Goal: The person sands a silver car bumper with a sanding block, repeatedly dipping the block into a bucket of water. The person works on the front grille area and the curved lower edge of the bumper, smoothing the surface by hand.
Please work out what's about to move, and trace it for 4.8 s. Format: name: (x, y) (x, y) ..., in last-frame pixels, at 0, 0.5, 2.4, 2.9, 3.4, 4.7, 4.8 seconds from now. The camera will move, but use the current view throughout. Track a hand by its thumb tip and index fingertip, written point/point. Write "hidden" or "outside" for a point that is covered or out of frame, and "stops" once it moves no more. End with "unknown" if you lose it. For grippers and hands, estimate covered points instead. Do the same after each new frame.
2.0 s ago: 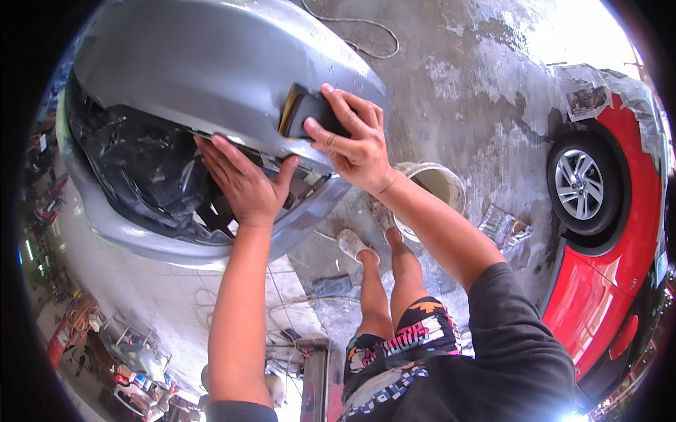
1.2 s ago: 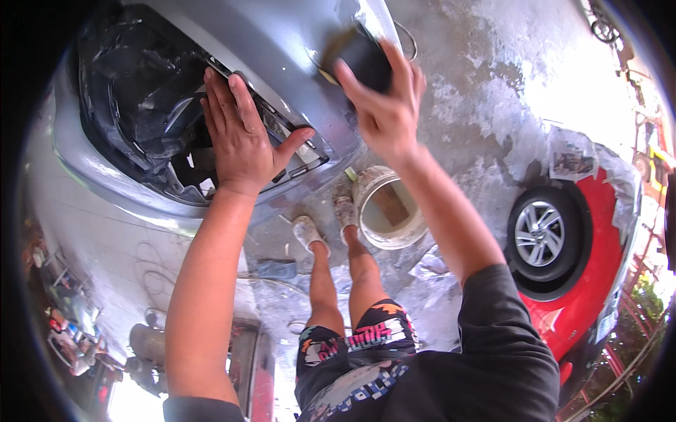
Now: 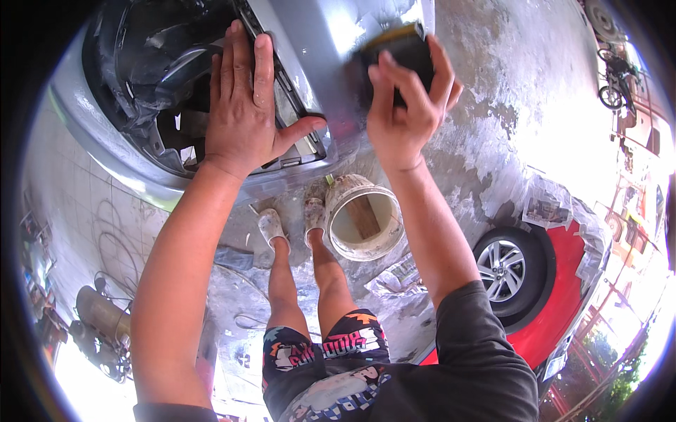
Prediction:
black sanding block with yellow sandpaper: (399, 61) (402, 89) hidden (393, 73) hidden (401, 105) (406, 108)
right hand: (372, 72)/(374, 59) (372, 90)/(377, 80) outside (371, 86)/(377, 80) outside (399, 112)/(391, 110) (399, 110)/(391, 108)

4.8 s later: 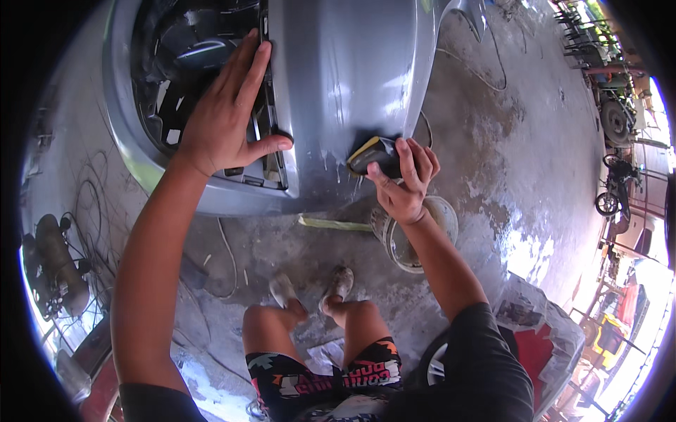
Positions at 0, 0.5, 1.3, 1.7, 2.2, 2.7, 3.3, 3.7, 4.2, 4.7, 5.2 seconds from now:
black sanding block with yellow sandpaper: (375, 158) (373, 123) (369, 53) (378, 50) (371, 77) (378, 48) (390, 31) (381, 66) (389, 24) (380, 29) (325, 169)
left hand: (289, 142)/(264, 41) (282, 116)/(262, 34) (294, 106)/(268, 25) (296, 100)/(273, 22) (290, 97)/(267, 22) (304, 101)/(275, 17) (296, 105)/(263, 19) (307, 97)/(277, 15) (307, 96)/(280, 15) (293, 95)/(267, 17) (280, 72)/(273, 14)
right hand: (369, 161)/(358, 154) (354, 7)/outside (362, 78)/(362, 60) (365, 70)/(371, 49) (359, 85)/(364, 66) (365, 51)/(381, 34) (371, 38)/(395, 21) (362, 58)/(385, 41) (375, 32)/(399, 17) (362, 51)/(364, 28) (330, 170)/(302, 170)

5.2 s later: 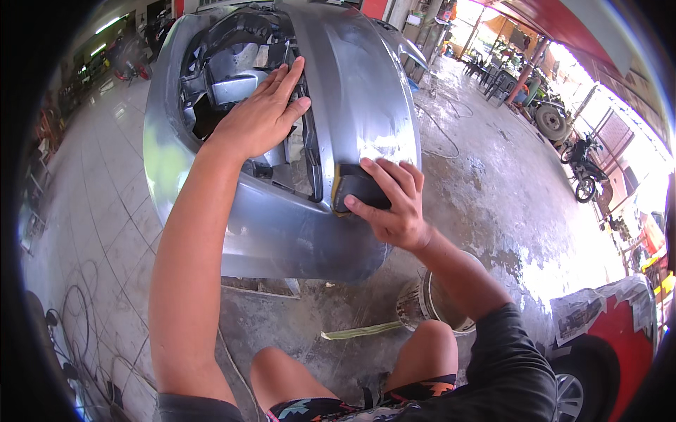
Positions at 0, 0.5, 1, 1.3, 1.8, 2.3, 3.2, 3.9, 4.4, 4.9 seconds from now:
black sanding block with yellow sandpaper: (361, 188) (337, 139) (330, 66) (353, 188) (354, 239) (365, 119) (374, 208) (404, 144) (412, 159) (403, 174)
left hand: (307, 100)/(297, 61) (289, 102)/(298, 62) (285, 112)/(289, 61) (297, 105)/(303, 60) (295, 109)/(297, 59) (284, 128)/(289, 59) (281, 133)/(291, 51) (267, 128)/(285, 56) (252, 117)/(284, 54) (247, 109)/(267, 52)
right hand: (366, 195)/(340, 188) (340, 158)/(321, 144) (333, 99)/(322, 81) (356, 190)/(340, 178) (353, 237)/(345, 233) (361, 153)/(355, 136) (375, 215)/(362, 210) (383, 178)/(383, 164) (388, 191)/(395, 176) (386, 200)/(392, 187)

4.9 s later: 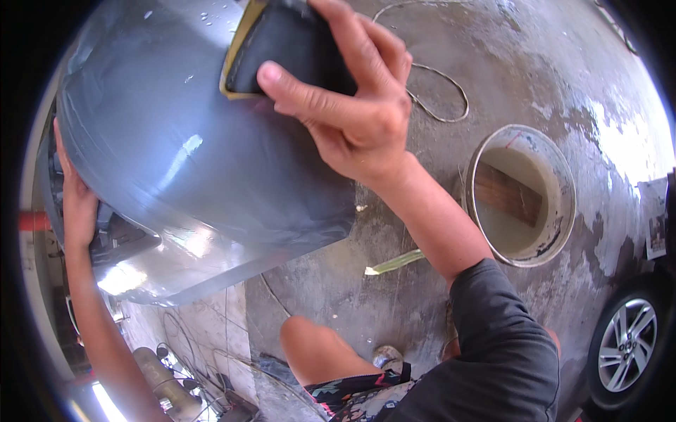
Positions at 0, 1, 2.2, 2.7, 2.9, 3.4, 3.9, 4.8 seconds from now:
black sanding block with yellow sandpaper: (285, 53) (217, 53) (217, 204) (93, 141) (248, 220) (81, 120) hidden (310, 197)
left hand: (97, 160)/(62, 122) (106, 158)/(62, 115) (128, 151)/(74, 108) (124, 153)/(66, 106) (136, 138)/(76, 95) (133, 142)/(82, 103) (122, 149)/(74, 111) (127, 150)/(80, 109)
right hand: (291, 114)/(261, 97) (252, 103)/(201, 105) (253, 206)/(222, 217) (141, 165)/(111, 182) (263, 216)/(233, 237) (114, 134)/(94, 149) unknown

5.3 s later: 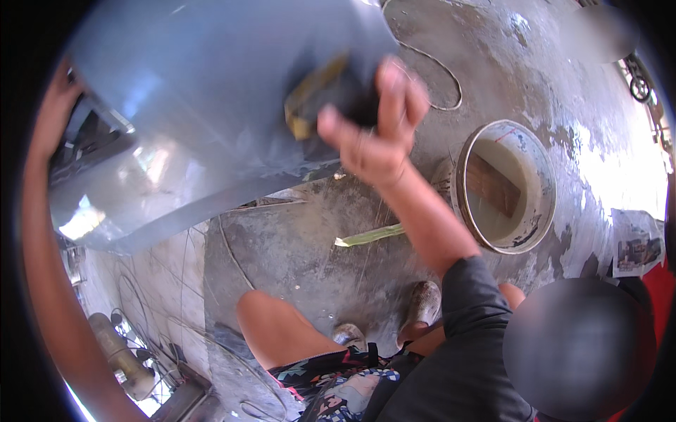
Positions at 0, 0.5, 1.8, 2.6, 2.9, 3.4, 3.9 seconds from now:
black sanding block with yellow sandpaper: (331, 100) (323, 171) hidden (305, 12) (262, 129) (159, 179) (72, 225)
right hand: (325, 121)/(307, 118) (324, 187)/(314, 183) unknown

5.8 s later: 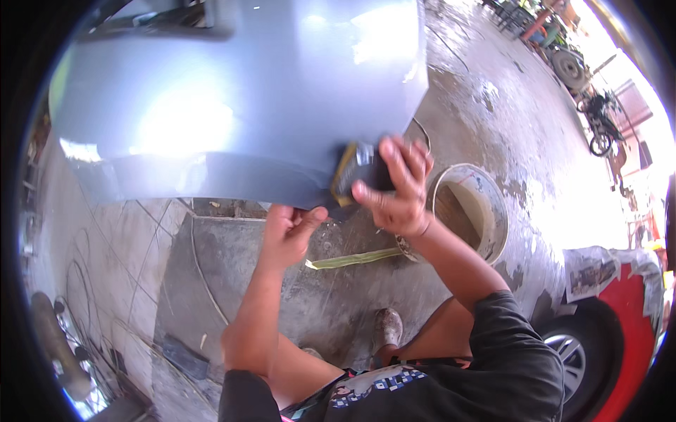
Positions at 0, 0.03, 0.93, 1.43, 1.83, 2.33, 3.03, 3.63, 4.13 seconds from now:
black sanding block with yellow sandpaper: (361, 172) (353, 146) (102, 194) (238, 142) (247, 162) (317, 190) (330, 194) (451, 188) (431, 206)
left hand: (322, 211)/(314, 189) (323, 210)/(315, 188) (342, 197)/(331, 175) (345, 194)/(336, 181) (281, 183)/(322, 177) (288, 188)/(315, 188) (271, 193)/(306, 190) (309, 209)/(302, 179) (327, 210)/(308, 183)
right hand: (359, 183)/(345, 180) (355, 167)/(340, 162) (134, 185)/(129, 191) (279, 165)/(243, 181) (270, 188)/(243, 197) (325, 209)/(304, 211) (340, 214)/(326, 213) (447, 201)/(446, 183) (421, 236)/(412, 227)

